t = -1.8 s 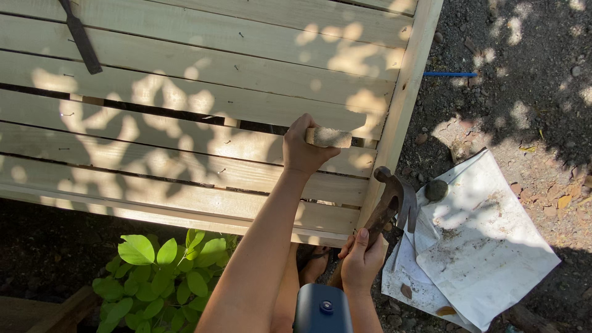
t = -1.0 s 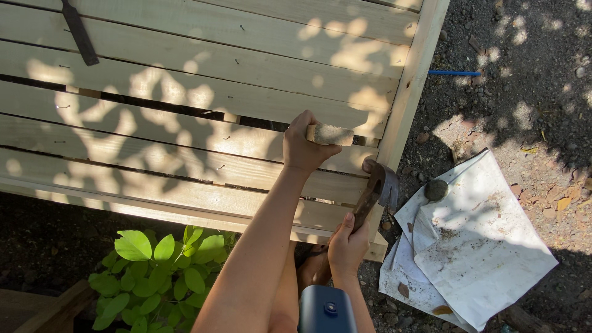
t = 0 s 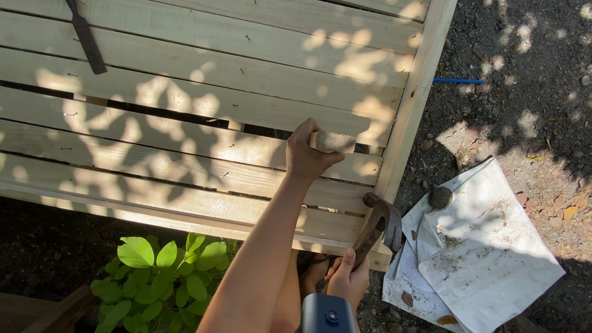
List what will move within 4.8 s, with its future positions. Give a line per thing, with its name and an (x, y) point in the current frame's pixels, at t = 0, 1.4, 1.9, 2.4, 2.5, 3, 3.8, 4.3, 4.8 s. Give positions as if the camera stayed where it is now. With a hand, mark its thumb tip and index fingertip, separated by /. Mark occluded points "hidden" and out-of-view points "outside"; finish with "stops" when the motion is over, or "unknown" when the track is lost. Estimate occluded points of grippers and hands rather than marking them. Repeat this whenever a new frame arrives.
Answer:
claw hammer with wooden handle: (376, 227) (389, 208) (368, 203) (386, 193) (392, 204) (377, 201) (395, 196) (372, 200) (388, 220)
tapered wooden wedge: (333, 142) (333, 146) (331, 147) (334, 145) (335, 145) (335, 145) (337, 144) (291, 180) (253, 135)
left hand: (342, 153)/(317, 139) (345, 157)/(320, 140) (343, 158)/(319, 139) (345, 155)/(320, 138) (345, 154)/(320, 139) (346, 155)/(321, 138) (346, 155)/(323, 139) (321, 183)/(301, 165) (286, 133)/(261, 120)
right hand: (355, 244)/(346, 251) (360, 223)/(356, 228) (351, 210)/(355, 215) (364, 214)/(355, 221) (367, 217)/(362, 222) (359, 220)/(352, 229) (371, 214)/(365, 221) (360, 214)/(353, 224) (373, 238)/(372, 248)

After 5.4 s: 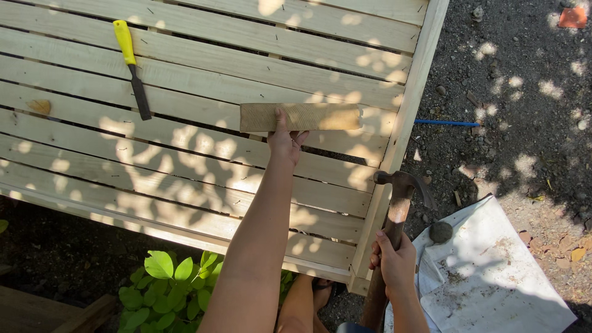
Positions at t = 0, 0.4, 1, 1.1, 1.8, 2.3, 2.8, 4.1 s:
claw hammer with wooden handle: (397, 215) (392, 219) (378, 216) (343, 216) (388, 210) (371, 220) (366, 219) (361, 221)
tapered wooden wedge: (300, 117) (281, 159) (316, 169) (312, 170) (312, 174) (324, 170) (326, 171) (317, 170)
left hand: (277, 104)/(280, 113) (284, 163)/(280, 152) (325, 184)/(317, 172) (322, 181)/(317, 173) (324, 184)/(313, 176) (331, 184)/(318, 172) (332, 185)/(319, 172) (324, 183)/(316, 173)
right hand: (380, 232)/(380, 237) (374, 236)/(376, 240) (374, 257)/(375, 246) (347, 249)/(354, 239) (374, 225)/(367, 232) (357, 238)/(360, 238) (355, 231)/(357, 241) (344, 260)/(355, 249)

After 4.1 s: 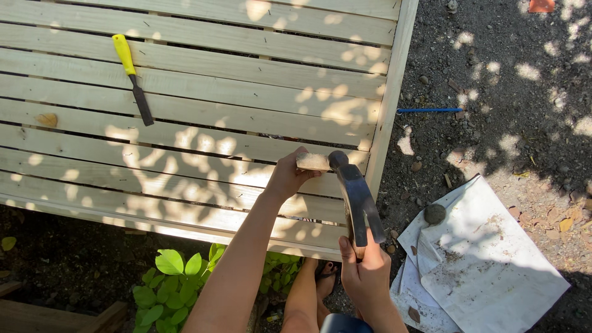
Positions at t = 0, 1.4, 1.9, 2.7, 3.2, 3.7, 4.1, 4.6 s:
claw hammer with wooden handle: (356, 203) (373, 194) (378, 191) (373, 182) (377, 175) (386, 176) (376, 179) (368, 202)
tapered wooden wedge: (313, 162) (314, 168) (317, 175) (321, 171) (322, 168) (323, 167) (322, 167) (315, 181)
right hand: (343, 240)/(353, 229) (364, 203)/(361, 216) (368, 204)/(363, 215) (362, 187)/(362, 197) (366, 187)/(366, 196) (373, 188)/(366, 197) (363, 189)/(358, 197) (362, 207)/(356, 223)

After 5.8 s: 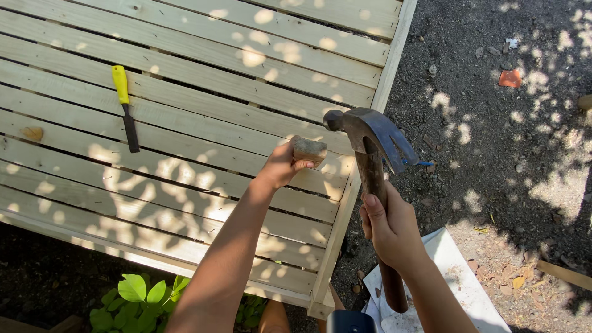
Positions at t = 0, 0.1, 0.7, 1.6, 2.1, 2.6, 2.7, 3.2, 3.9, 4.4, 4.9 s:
claw hammer with wooden handle: (373, 171) (354, 175) (388, 168) (333, 220) (333, 225) (325, 232) (324, 232) (323, 232) (341, 237) (346, 210) (354, 207)
tapered wooden wedge: (309, 151) (312, 156) (311, 163) (305, 173) (295, 169) (297, 167) (297, 167) (296, 162) (297, 167) (304, 165) (309, 164)
left hand: (316, 164)/(311, 148) (311, 151)/(312, 148) (309, 172)/(301, 161) (309, 182)/(306, 165) (304, 178)/(300, 164) (306, 178)/(300, 163) (307, 178)/(301, 163) (306, 173)/(296, 163) (307, 177)/(301, 162) (311, 175)/(304, 161) (314, 174)/(303, 161)
right hand: (364, 193)/(361, 198) (354, 192)/(359, 204) (390, 189)/(382, 202) (326, 225)/(323, 237) (325, 232)/(324, 246) (315, 240)/(314, 253) (315, 240)/(314, 253) (313, 240)/(313, 253) (330, 250)/(324, 259) (335, 223)/(332, 234) (341, 223)/(336, 228)

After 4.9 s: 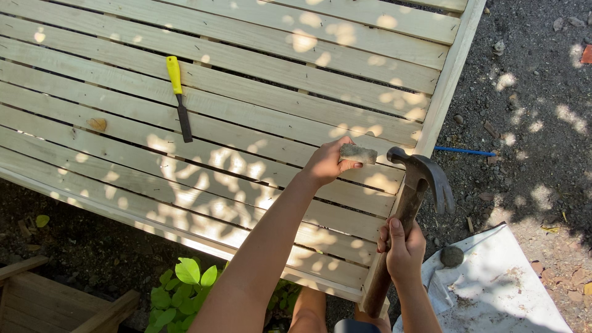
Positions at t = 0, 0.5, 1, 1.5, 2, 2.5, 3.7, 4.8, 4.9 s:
claw hammer with wooden handle: (410, 202) (399, 199) (398, 202) (445, 202) (413, 206) (429, 204) (403, 212) (404, 194) (415, 195)
right hand: (394, 218)/(388, 224) (392, 227)/(395, 234) (390, 226)/(395, 232) (431, 226)/(425, 236) (402, 231)/(402, 239) (415, 230)/(409, 237) (382, 224)/(383, 232) (390, 201)/(383, 213) (397, 200)/(389, 211)

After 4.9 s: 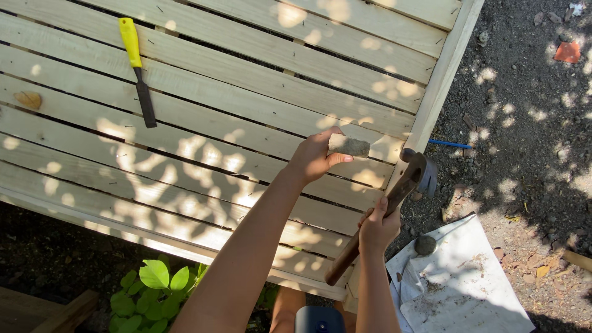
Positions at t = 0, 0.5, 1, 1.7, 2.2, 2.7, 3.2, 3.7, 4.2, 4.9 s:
claw hammer with wooden handle: (401, 190) (393, 210) (381, 198) (414, 162) (389, 178) (356, 230) (349, 256) (389, 231) (375, 253) (375, 239)
tapered wooden wedge: (349, 145) (348, 152) (326, 164) (337, 126) (328, 176) (341, 166) (331, 187) (339, 191) (336, 184) (332, 194)
left hand: (355, 161)/(343, 142) (354, 162)/(344, 141) (335, 170)/(336, 153) (345, 138)/(342, 128) (327, 182)/(333, 161) (334, 168)/(340, 150) (325, 195)/(333, 181) (329, 191)/(338, 181) (332, 188)/(313, 163) (329, 206)/(343, 189)
right hand: (384, 194)/(374, 204) (380, 213)/(369, 224) (368, 208)/(362, 218) (399, 178)/(400, 185) (379, 197)/(379, 204) (375, 260)/(377, 240) (368, 278)/(371, 261) (390, 255)/(390, 246) (390, 262)/(395, 244) (397, 253)/(395, 234)

